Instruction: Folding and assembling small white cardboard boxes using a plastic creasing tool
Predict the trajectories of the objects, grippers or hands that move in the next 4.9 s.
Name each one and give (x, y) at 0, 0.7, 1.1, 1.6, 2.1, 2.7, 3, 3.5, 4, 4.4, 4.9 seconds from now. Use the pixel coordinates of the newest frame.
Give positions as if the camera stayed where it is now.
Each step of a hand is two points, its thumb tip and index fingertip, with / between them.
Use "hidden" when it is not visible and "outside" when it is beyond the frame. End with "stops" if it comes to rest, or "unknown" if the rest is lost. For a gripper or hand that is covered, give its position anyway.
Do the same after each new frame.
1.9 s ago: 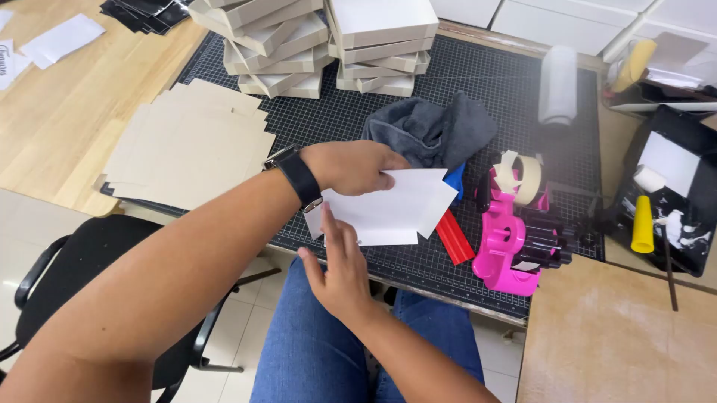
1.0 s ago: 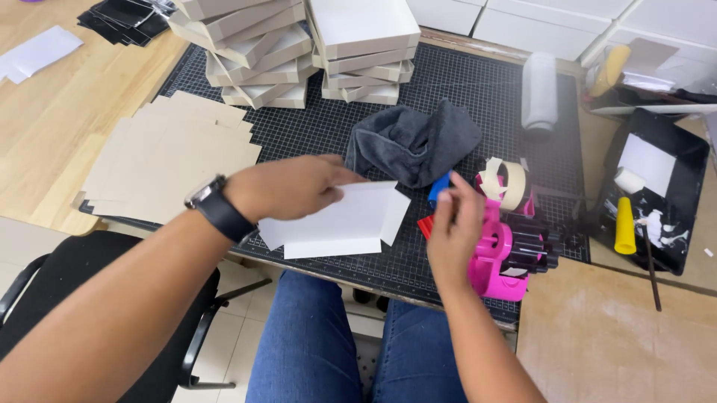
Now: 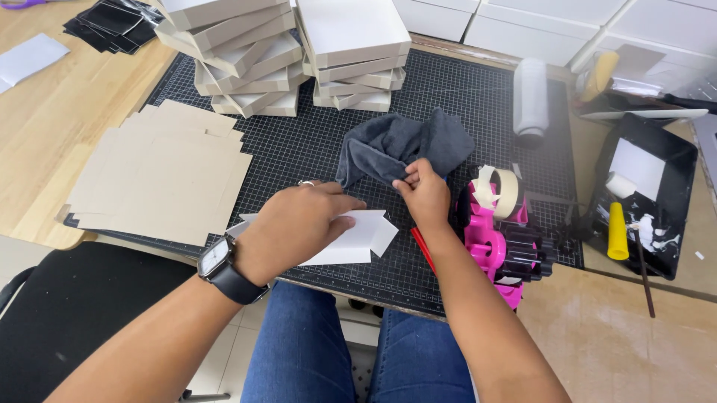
small white cardboard box: (319, 237) (320, 239) (332, 239) (339, 242) (336, 242) (337, 235) (344, 231) stops
left hand: (351, 221)/(359, 210) (356, 226)/(358, 215) (371, 234)/(369, 227) (394, 246)/(394, 237) (398, 245)/(383, 244) (385, 249)/(404, 231) (399, 245)/(413, 234) (399, 262)/(413, 236) (398, 261)/(413, 237) (398, 262)/(416, 237) (400, 275)/(410, 239)
right hand: (395, 184)/(409, 174) (389, 178)/(409, 180) (409, 197)/(419, 212) (429, 268)/(445, 281) (402, 271)/(406, 247) (390, 269)/(402, 246) (389, 263)/(405, 241) (386, 263)/(405, 241) (384, 265)/(405, 241) stops

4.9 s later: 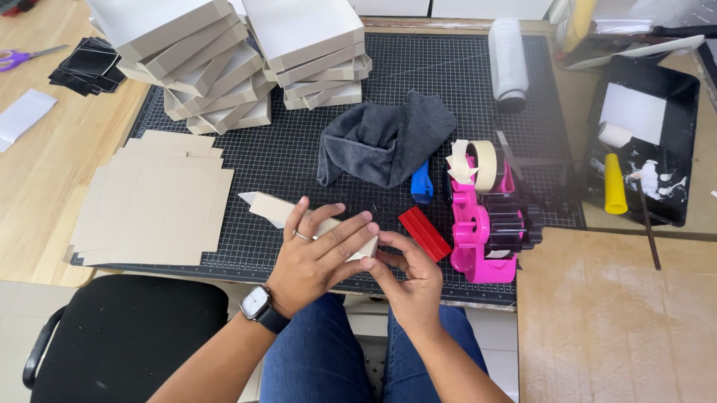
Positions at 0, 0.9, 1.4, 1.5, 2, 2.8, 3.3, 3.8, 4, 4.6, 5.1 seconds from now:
small piece of masking tape: hidden hidden (502, 228) (502, 228) (503, 225) (377, 248) (368, 248) stops
left hand: (375, 264)/(376, 227) (376, 261)/(377, 228) (375, 261)/(378, 228) (375, 261)/(378, 228) (375, 259)/(378, 228) (373, 262)/(368, 222) (373, 260)/(373, 225) (373, 262)/(372, 235) (373, 263)/(366, 243) stops
right hand: (363, 260)/(379, 234) (546, 204)/(527, 199) (521, 190)/(515, 197) (517, 189)/(512, 200) (509, 229)/(521, 229) (387, 243)/(397, 197) (377, 246)/(392, 195) (376, 245)/(389, 197) (378, 243)/(388, 198) (382, 248)/(389, 198) (379, 249)/(379, 212)

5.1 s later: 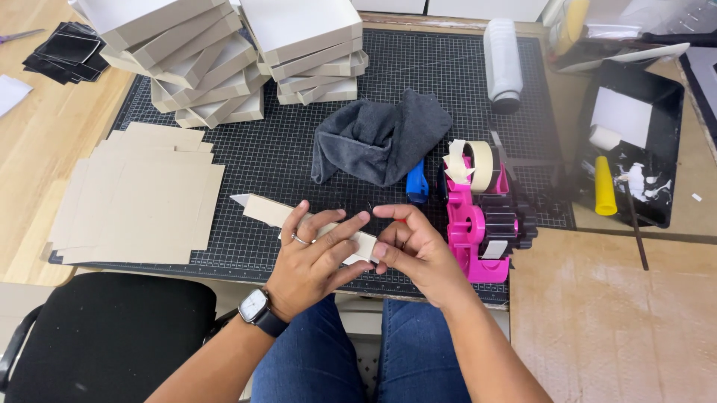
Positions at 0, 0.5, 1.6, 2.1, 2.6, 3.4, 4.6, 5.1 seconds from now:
small white cardboard box: (308, 228) (309, 227) (311, 229) (310, 230) (313, 228) (314, 224) (333, 213) (340, 204)
red plastic creasing tool: (402, 222) (402, 222) (416, 224) (408, 232) (404, 246) (408, 251) (398, 266) (398, 266)
left hand: (371, 262)/(359, 246) (374, 261)/(360, 243) (375, 265)/(381, 228) (366, 243)/(380, 215) (366, 228)/(373, 212) (327, 220)/(352, 184) (338, 208)/(326, 155) (364, 267)/(380, 234)
right hand: (376, 251)/(376, 212) (375, 247)/(367, 231) (400, 239)/(394, 225) (400, 237)/(409, 210) (394, 242)/(394, 232) (411, 257)/(417, 221) (356, 270)/(347, 266) (378, 253)/(364, 254)

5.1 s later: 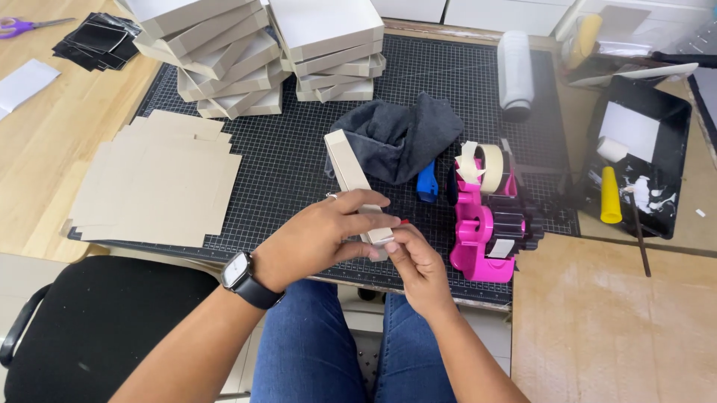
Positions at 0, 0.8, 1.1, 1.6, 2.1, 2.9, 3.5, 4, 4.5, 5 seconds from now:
small piece of masking tape: (502, 247) (502, 247) (502, 247) (502, 247) (502, 247) (502, 247) (502, 247) (483, 260) (397, 235) (392, 239)
left hand: (378, 253)/(395, 222) (386, 252)/(399, 218) (390, 251)/(401, 222) (395, 243)/(407, 220) (394, 241)/(405, 220) (394, 245)/(406, 220) (387, 247)/(400, 220) (388, 247)/(401, 219) (388, 244)/(395, 206) (388, 242)/(405, 213)
right hand: (391, 242)/(377, 242) (394, 241)/(382, 245) (394, 240)/(382, 244) (394, 240)/(383, 243) (407, 244)/(406, 224) (394, 242)/(400, 235) (512, 263)/(518, 261) (489, 267)/(491, 261) (403, 236)/(429, 199) (398, 236)/(427, 200)

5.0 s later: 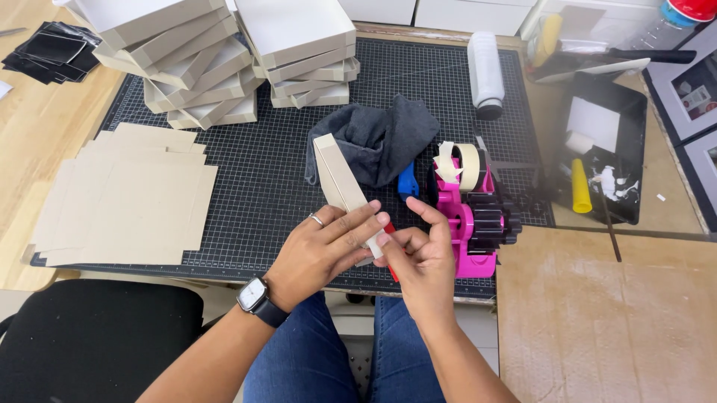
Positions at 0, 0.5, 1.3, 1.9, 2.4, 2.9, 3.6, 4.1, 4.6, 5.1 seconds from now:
small white cardboard box: (346, 195) (347, 194) (348, 194) (347, 195) (335, 204) (343, 196) (324, 202) (348, 218) (337, 242) (334, 242)
red plastic creasing tool: (392, 249) (392, 249) (392, 249) (397, 248) (420, 247) (414, 225) (413, 244) stops
thin dark glue stick: (609, 222) (609, 222) (609, 222) (609, 222) (609, 222) (609, 222) (609, 222) (609, 222) (622, 214) (635, 206)
left hand: (373, 246)/(388, 215) (374, 247)/(387, 223) (375, 254)/(386, 222) (366, 250)/(383, 219) (364, 255)/(376, 233) (379, 243)/(390, 213) (322, 231)/(337, 222) (358, 299)/(360, 266) (348, 226)/(366, 208) (341, 220)/(356, 205)
right hand: (382, 239)/(409, 202) (377, 245)/(391, 212) (369, 255)/(377, 250) (394, 251)/(394, 241) (415, 255)/(421, 246) (410, 230)/(415, 224) (404, 257)/(428, 226) (391, 248)/(402, 214) (510, 255)/(529, 234) (636, 219)/(647, 218)

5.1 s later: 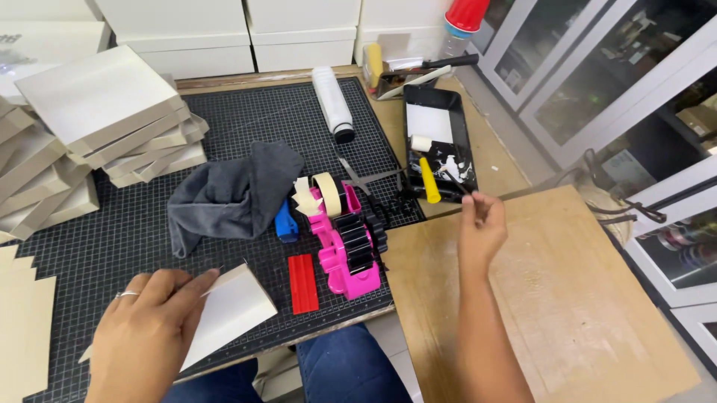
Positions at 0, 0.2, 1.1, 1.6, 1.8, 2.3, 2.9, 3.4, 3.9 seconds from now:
thin dark glue stick: (463, 189) (477, 183) (484, 192) (399, 283) (368, 294) (363, 292) (367, 293) (377, 299) (375, 303)
left hand: (199, 296)/(211, 274) (200, 286)/(207, 265) (219, 299)/(212, 299) (226, 301)/(210, 313) (226, 305)/(217, 313) stops
right hand: (469, 199)/(475, 195) (472, 179)/(470, 179) (478, 184)/(473, 185) (393, 277)/(380, 270) (359, 286)/(346, 283) (353, 284)/(340, 281) (358, 285)/(344, 283) (369, 291)/(356, 293) (366, 296)/(351, 297)

